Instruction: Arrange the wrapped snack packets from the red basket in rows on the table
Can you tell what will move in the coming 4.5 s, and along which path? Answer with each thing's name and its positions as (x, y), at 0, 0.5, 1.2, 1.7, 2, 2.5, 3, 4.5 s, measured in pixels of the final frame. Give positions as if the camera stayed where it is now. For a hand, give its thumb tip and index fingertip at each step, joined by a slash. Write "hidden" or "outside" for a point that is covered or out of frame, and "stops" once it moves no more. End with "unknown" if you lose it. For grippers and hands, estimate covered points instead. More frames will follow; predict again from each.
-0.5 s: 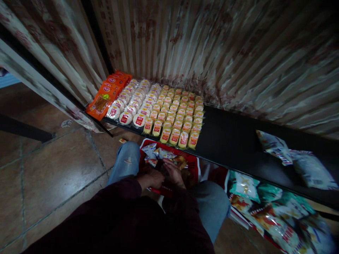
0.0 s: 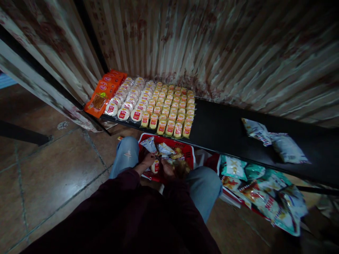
round white rice cracker packet with red label: (155, 167) (158, 163) (158, 161) (161, 161) (159, 160) (161, 159) (161, 160) (150, 136)
left hand: (154, 158)/(157, 158) (157, 156)/(156, 156) (157, 155)/(154, 154) (160, 157)/(158, 156) (158, 152)/(161, 156) (155, 151)/(160, 154) (156, 152)/(160, 155) (145, 139)/(148, 136)
right hand: (160, 158)/(160, 161) (161, 163)/(161, 161) (162, 163)/(162, 160) (164, 164)/(162, 156) (162, 165)/(162, 157) (164, 164)/(168, 158) (163, 165)/(166, 160) (154, 142)/(156, 137)

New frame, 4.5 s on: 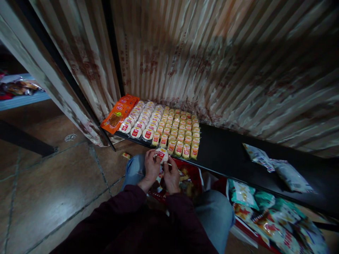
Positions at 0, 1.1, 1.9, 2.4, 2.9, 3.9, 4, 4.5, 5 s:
round white rice cracker packet with red label: (161, 155) (147, 136) (150, 134) hidden hidden hidden hidden hidden (147, 134)
left hand: (157, 157)/(160, 155) (144, 137)/(144, 134) (149, 138)/(150, 132) (152, 138)/(152, 130) (152, 137)/(152, 129) (152, 137)/(152, 129) (152, 137)/(152, 129) (151, 137)/(152, 130) (155, 149)/(159, 145)
right hand: (165, 161)/(166, 156) (149, 147)/(148, 138) (157, 146)/(155, 135) (154, 145)/(156, 135) (155, 144)/(156, 134) (154, 143)/(155, 134) (154, 143)/(155, 134) (154, 145)/(155, 135) (153, 158)/(155, 147)

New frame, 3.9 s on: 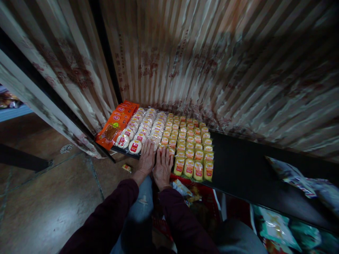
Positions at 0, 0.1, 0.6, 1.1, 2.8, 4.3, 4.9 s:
small yellow snack packet with red label: hidden hidden hidden hidden (178, 213) (170, 207) (174, 209)
left hand: (154, 153)/(154, 143) (154, 153)/(154, 143) (153, 153)/(154, 144) (159, 171)/(164, 165) (169, 221)/(176, 216) (170, 205)/(169, 198) (174, 211)/(169, 207)
right hand: (157, 161)/(158, 150) (157, 161)/(158, 150) (157, 164)/(158, 151) (156, 182)/(158, 167) unknown

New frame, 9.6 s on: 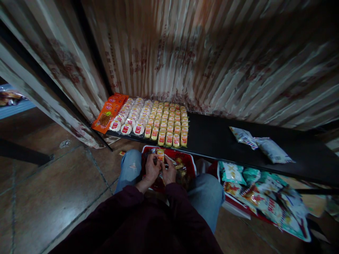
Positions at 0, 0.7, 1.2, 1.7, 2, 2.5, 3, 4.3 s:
small yellow snack packet with red label: (160, 156) (160, 148) (154, 138) stops
left hand: (158, 160)/(158, 158) (158, 153)/(159, 149) (152, 143)/(153, 139) (152, 142)/(153, 136) (153, 142)/(155, 136) (157, 142)/(156, 135) stops
right hand: (162, 161)/(162, 157) (162, 155)/(163, 150) (158, 150)/(157, 141) (156, 150)/(153, 140) (161, 149)/(158, 140) (163, 141)/(171, 132) stops

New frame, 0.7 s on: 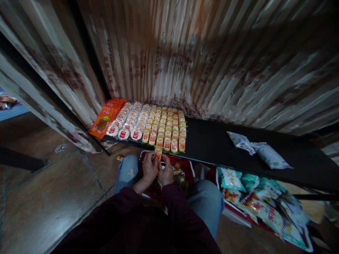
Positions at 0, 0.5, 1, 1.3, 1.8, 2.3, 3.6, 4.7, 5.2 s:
small yellow snack packet with red label: (158, 154) (152, 144) stops
left hand: (155, 159)/(156, 155) (150, 149)/(150, 145) (149, 147)/(151, 141) (150, 147)/(153, 142) (154, 148)/(153, 141) (154, 147)/(154, 139) (154, 148)/(153, 138) (157, 180)/(161, 177) unknown
right hand: (159, 161)/(161, 155) (155, 156)/(154, 147) (154, 155)/(151, 145) (159, 155)/(155, 146) (161, 147)/(169, 138) (162, 146)/(169, 138) (163, 147)/(169, 138) (169, 174)/(168, 170) unknown

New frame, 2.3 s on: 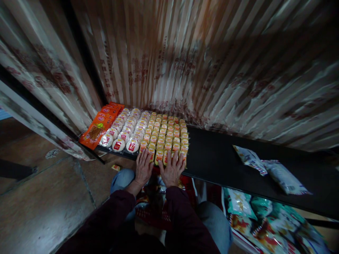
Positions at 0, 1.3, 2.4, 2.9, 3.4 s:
left hand: (152, 162)/(151, 153) (152, 162)/(151, 152) (153, 198)/(158, 194) unknown
right hand: (160, 161)/(169, 151) (161, 162)/(169, 152) (168, 192)/(166, 186) unknown

